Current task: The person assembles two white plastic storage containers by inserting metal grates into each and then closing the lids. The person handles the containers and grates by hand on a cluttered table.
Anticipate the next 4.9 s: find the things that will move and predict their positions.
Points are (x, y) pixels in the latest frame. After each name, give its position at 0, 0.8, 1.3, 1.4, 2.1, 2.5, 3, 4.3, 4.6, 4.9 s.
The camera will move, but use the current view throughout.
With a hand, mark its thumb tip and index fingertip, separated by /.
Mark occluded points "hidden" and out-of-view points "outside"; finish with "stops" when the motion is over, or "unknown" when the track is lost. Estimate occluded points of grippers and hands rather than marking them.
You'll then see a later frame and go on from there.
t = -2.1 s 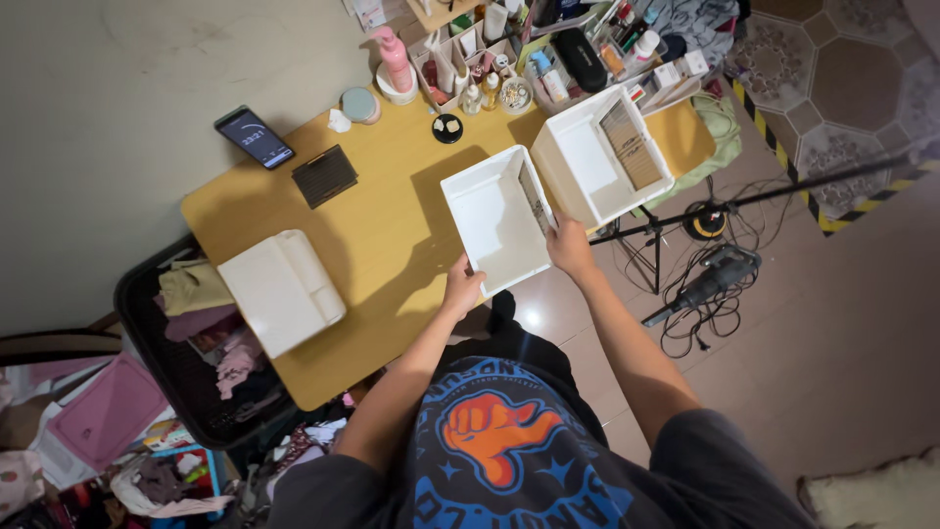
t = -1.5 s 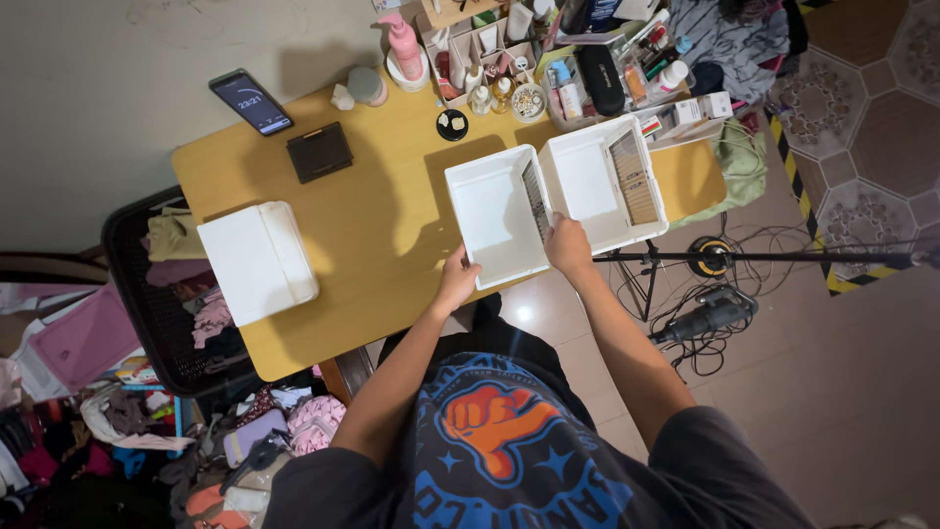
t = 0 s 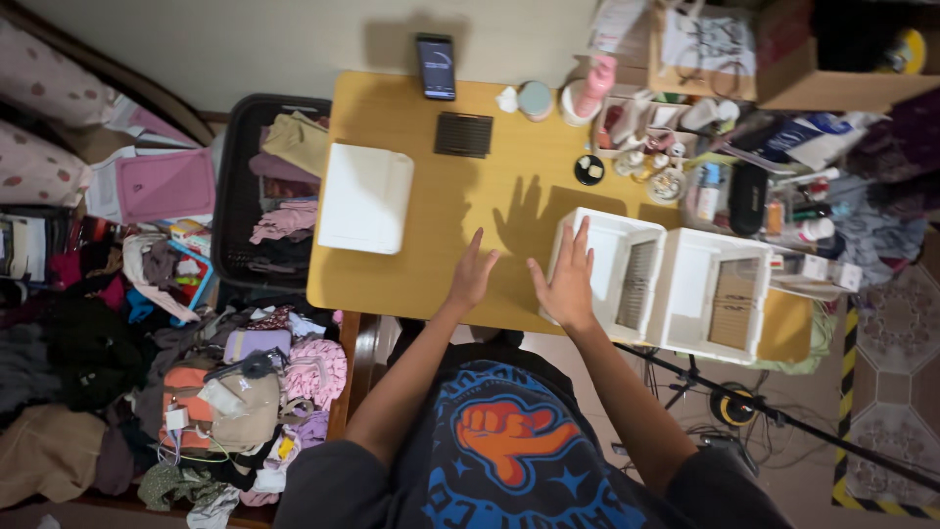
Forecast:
white collapsible storage box: (366, 198) (394, 220) (395, 228) (396, 227) (396, 225) (412, 225) (452, 249) (488, 284) stops
left hand: (496, 252)/(479, 229) (337, 220)/(330, 213) (340, 220)/(343, 216) (341, 220)/(341, 216) (343, 218)/(339, 216) (348, 211)/(349, 208) (386, 213)/(395, 212) (447, 264)/(447, 263) (448, 263)/(441, 259) (447, 263)/(441, 257)
right hand: (531, 264)/(570, 223) (400, 242)/(406, 234) (390, 228)/(403, 224) (385, 226)/(399, 221) (384, 223)/(397, 220) (399, 227)/(424, 219) (459, 236)/(458, 233) (513, 302)/(537, 311) (508, 307)/(521, 297) (507, 309)/(527, 301)

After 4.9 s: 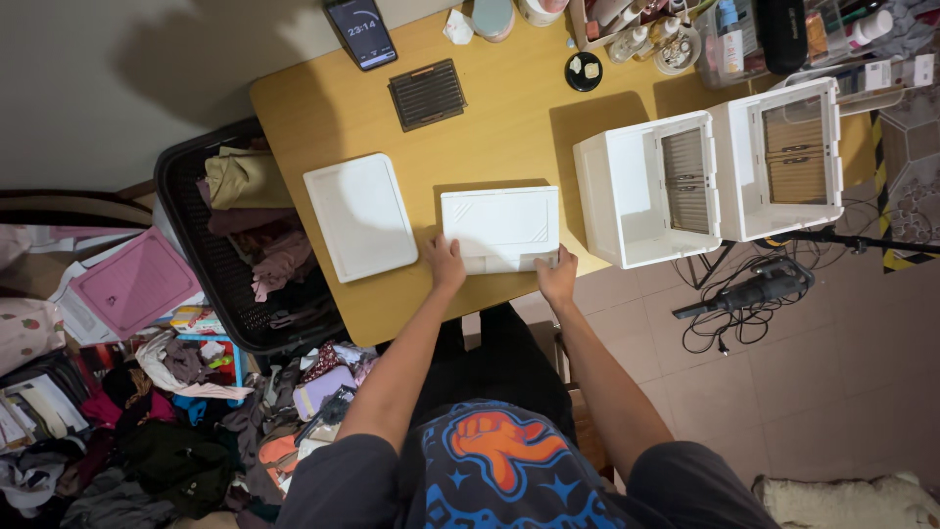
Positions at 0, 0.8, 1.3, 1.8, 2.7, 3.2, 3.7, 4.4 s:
white collapsible storage box: (501, 231) (490, 233) (482, 230) (488, 235) (472, 220) (467, 217) (470, 221) (475, 226)
left hand: (456, 240)/(445, 235) (440, 245)/(432, 244) (418, 209)/(414, 198) (430, 202)/(429, 209) (462, 231)/(450, 226) (491, 230)/(483, 224) (476, 225)/(464, 230) (496, 221)/(478, 217)
right hand: (537, 261)/(554, 243) (531, 244)/(540, 234) (538, 194)/(542, 191) (534, 191)/(539, 187) (529, 226)/(537, 216) (531, 231)/(533, 221) (532, 221)/(536, 216) (529, 217)/(534, 215)

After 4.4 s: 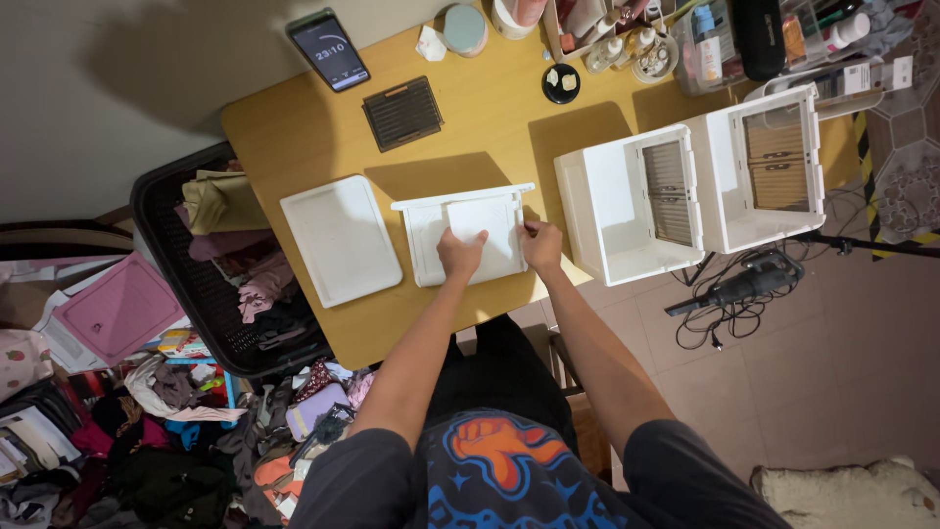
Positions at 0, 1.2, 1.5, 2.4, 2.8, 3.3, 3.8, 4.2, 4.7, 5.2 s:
left hand: (485, 233)/(467, 230) (526, 219)/(519, 191) (530, 215)/(524, 186) (536, 223)/(522, 190) (534, 222)/(520, 189) (535, 222)/(525, 188) (482, 236)/(459, 215) (414, 252)/(397, 242) (416, 269)/(410, 263) (409, 280)/(408, 277)
right hand: (519, 227)/(524, 224) (537, 204)/(527, 186) (538, 208)/(525, 184) (540, 212)/(524, 186) (530, 202)/(518, 187) (533, 201)/(519, 189) (539, 232)/(545, 209) (464, 280)/(474, 248) (461, 261)/(478, 240) (461, 272)/(473, 252)

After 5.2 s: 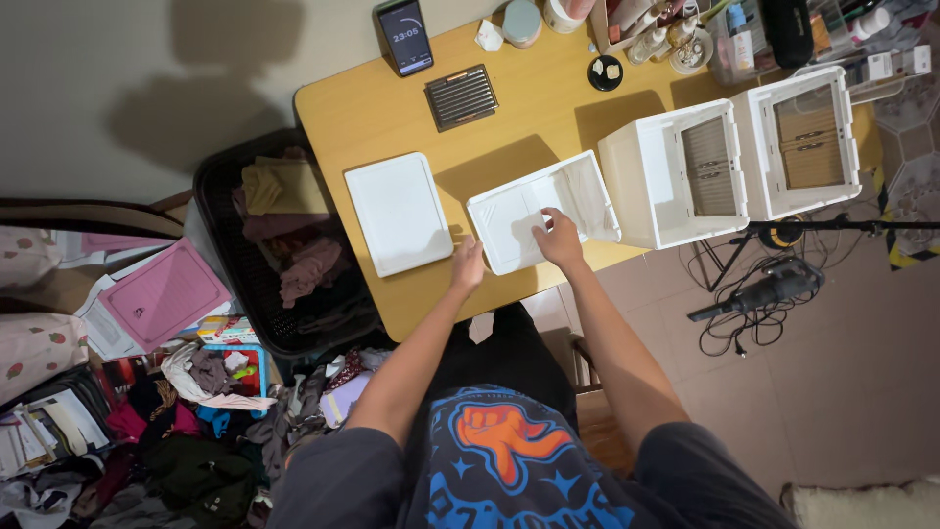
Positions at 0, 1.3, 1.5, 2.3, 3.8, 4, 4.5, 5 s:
left hand: (479, 242)/(475, 243) (461, 225)/(461, 197) (461, 218)/(465, 192) (462, 222)/(467, 190) (474, 226)/(470, 207) (470, 230)/(458, 216) (480, 236)/(466, 201) (524, 229)/(515, 207)
right hand: (535, 230)/(545, 213) (477, 231)/(476, 207) (473, 227)/(476, 207) (474, 227)/(470, 206) (487, 221)/(476, 213) (511, 227)/(507, 212) (544, 227)/(542, 215) (544, 195)/(540, 190)

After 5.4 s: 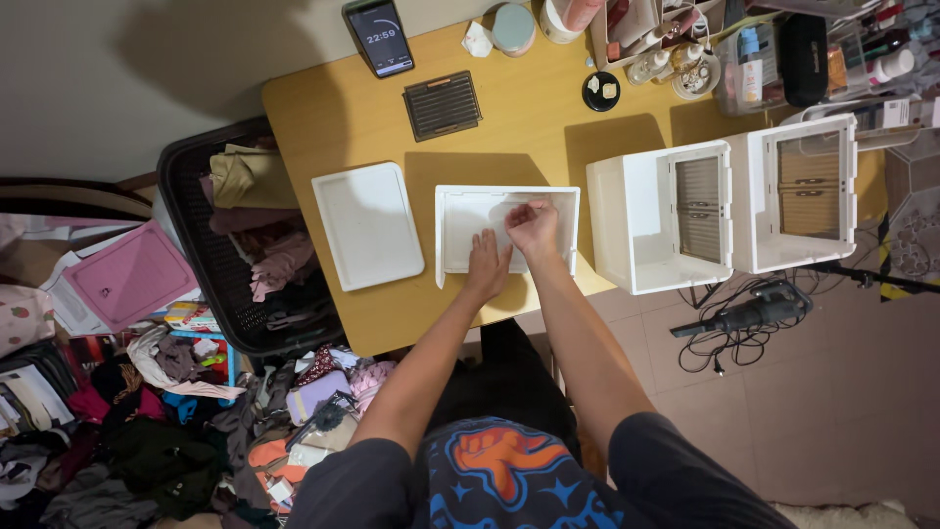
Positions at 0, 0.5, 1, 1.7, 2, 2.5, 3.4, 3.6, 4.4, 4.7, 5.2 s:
white collapsible storage box: (507, 232) (502, 228) (489, 234) (488, 239) (493, 242) (498, 247) (501, 240) (501, 238) (505, 231) (501, 226) (504, 223)
left hand: (512, 246)/(492, 226) (498, 263)/(489, 236) (457, 270)/(467, 244) (441, 289)/(444, 270) (426, 265)/(425, 256) (440, 258)/(429, 275) (443, 258)/(436, 271) (442, 257)/(436, 269) (547, 280)/(544, 266) (552, 272)/(553, 270) (563, 270)/(561, 270)
right hand: (533, 200)/(528, 204) (531, 201)/(525, 204) (520, 244)/(516, 239) (465, 287)/(461, 269) (449, 289)/(449, 280) (452, 292)/(447, 285) (446, 285)/(449, 285) (444, 284)/(448, 282) (579, 271)/(577, 261) (569, 273)/(566, 259) (570, 280)/(567, 261)

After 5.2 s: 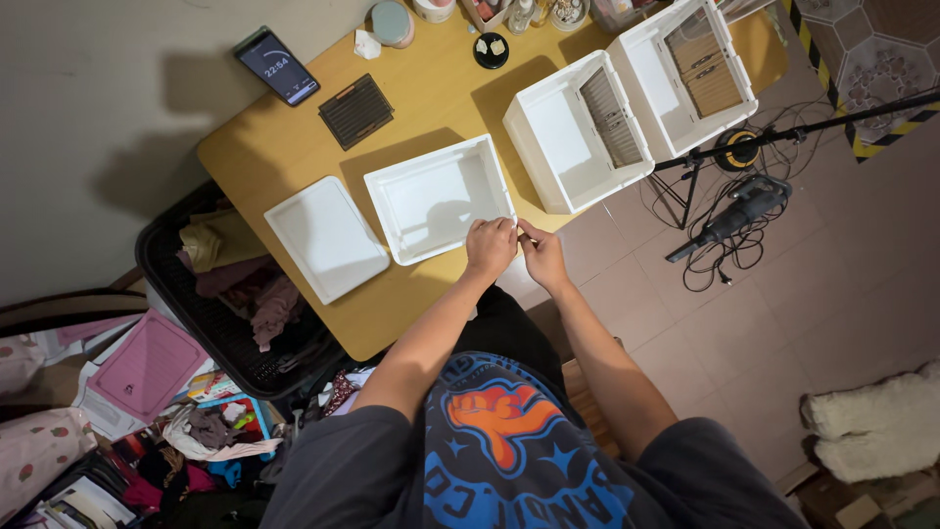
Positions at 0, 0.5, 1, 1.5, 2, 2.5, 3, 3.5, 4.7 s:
white collapsible storage box: (439, 198) (445, 189) (449, 185) (456, 192) (461, 193) (463, 188) (459, 183) (448, 180) (440, 176)
left hand: (513, 230)/(510, 230) (518, 222)/(513, 222) (405, 227)/(387, 216) (402, 224)/(405, 228) (403, 223)/(409, 231) (403, 220)/(407, 229) (437, 275)/(437, 271) (507, 229)/(502, 212) (478, 257)/(474, 244)
right hand: (524, 238)/(516, 221) (526, 236)/(522, 211) (468, 266)/(468, 255) (418, 253)/(414, 248) (417, 248)/(419, 249) (416, 247)/(419, 248) (483, 247)/(484, 243) (530, 221)/(525, 205) (529, 220)/(527, 197)

